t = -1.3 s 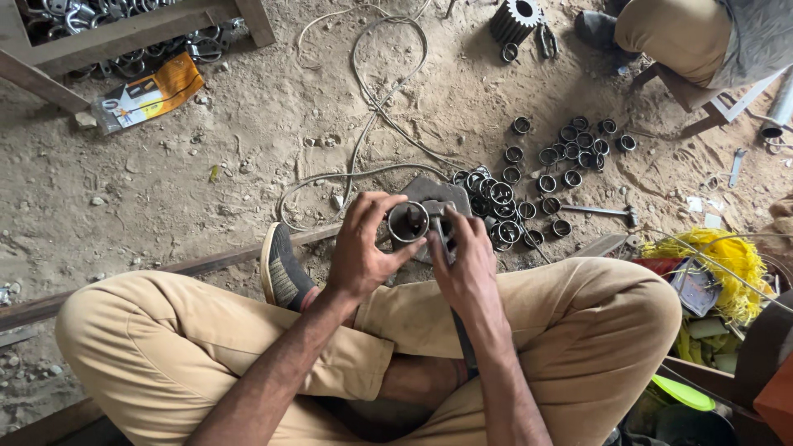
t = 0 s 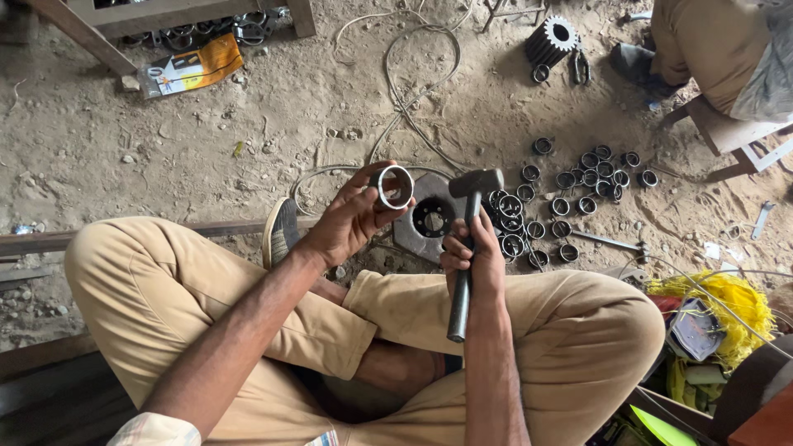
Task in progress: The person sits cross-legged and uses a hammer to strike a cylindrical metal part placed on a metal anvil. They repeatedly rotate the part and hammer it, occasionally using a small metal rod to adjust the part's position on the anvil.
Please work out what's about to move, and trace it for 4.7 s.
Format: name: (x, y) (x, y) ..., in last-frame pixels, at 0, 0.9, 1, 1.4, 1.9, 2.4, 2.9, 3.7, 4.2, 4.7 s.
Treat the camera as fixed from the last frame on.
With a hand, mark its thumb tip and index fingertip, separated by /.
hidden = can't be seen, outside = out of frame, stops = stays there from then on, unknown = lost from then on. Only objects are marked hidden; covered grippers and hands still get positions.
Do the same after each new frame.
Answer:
steel hammer: (468, 238) (431, 231) (439, 229) (471, 244) (457, 245) (441, 234) (432, 238) (462, 245) (465, 238) (457, 236)
left hand: (375, 191)/(392, 162) (420, 212)/(396, 167) (422, 213)/(402, 169) (417, 205)/(400, 170) (413, 208)/(398, 175) (417, 210)/(394, 158) (417, 218)/(387, 163) (379, 186)/(366, 187) (416, 210)/(408, 166) (422, 207)/(411, 176)
right hand: (478, 217)/(471, 202) (428, 228)/(445, 186) (431, 224)/(445, 188) (476, 219)/(468, 220) (458, 221)/(453, 207) (454, 222)/(449, 194) (434, 226)/(434, 198) (482, 216)/(460, 224) (482, 219)/(465, 234) (460, 226)/(460, 201)

